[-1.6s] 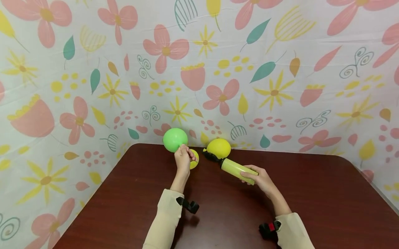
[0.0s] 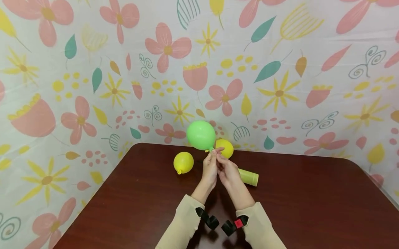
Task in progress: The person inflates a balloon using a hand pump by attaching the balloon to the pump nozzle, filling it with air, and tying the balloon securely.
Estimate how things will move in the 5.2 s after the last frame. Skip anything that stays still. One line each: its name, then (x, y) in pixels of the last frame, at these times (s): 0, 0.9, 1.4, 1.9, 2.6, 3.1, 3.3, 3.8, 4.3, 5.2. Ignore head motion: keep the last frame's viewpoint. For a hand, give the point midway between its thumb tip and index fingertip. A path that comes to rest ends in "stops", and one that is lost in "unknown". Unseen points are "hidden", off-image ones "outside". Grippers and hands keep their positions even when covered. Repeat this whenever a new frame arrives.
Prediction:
green balloon: (201, 136) (200, 132) (223, 147) (229, 171) (227, 172) (221, 172) (223, 172) (223, 171) (224, 169) (222, 174)
left hand: (226, 148) (217, 148) (222, 160) (231, 162) (227, 157) (223, 156) (224, 156) (223, 154) (224, 156) (225, 157)
right hand: (223, 153) (242, 153) (225, 155) (232, 151) (227, 155) (225, 157) (226, 157) (225, 156) (234, 152) (226, 155)

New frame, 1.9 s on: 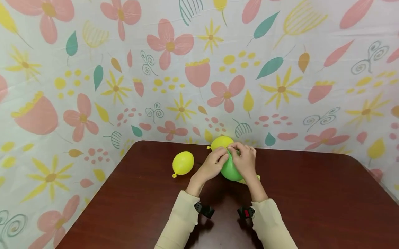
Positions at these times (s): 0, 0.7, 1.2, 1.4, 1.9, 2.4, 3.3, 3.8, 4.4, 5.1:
green balloon: (233, 167) (230, 168) (224, 168) (226, 168) (226, 167) (227, 165) (225, 170) (222, 169) (225, 167) (236, 190)
left hand: (234, 158) (230, 153) (226, 153) (227, 152) (226, 150) (227, 152) (228, 153) (229, 150) (235, 150) (252, 171)
right hand: (235, 147) (230, 152) (227, 153) (228, 153) (227, 153) (237, 148) (229, 151) (231, 148) (233, 147) (270, 140)

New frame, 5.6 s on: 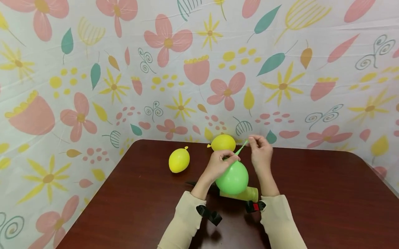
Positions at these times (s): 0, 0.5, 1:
green balloon: (232, 178) (230, 173) (227, 170)
left hand: (246, 159) (241, 153) (238, 151)
right hand: (256, 137) (242, 141) (236, 144)

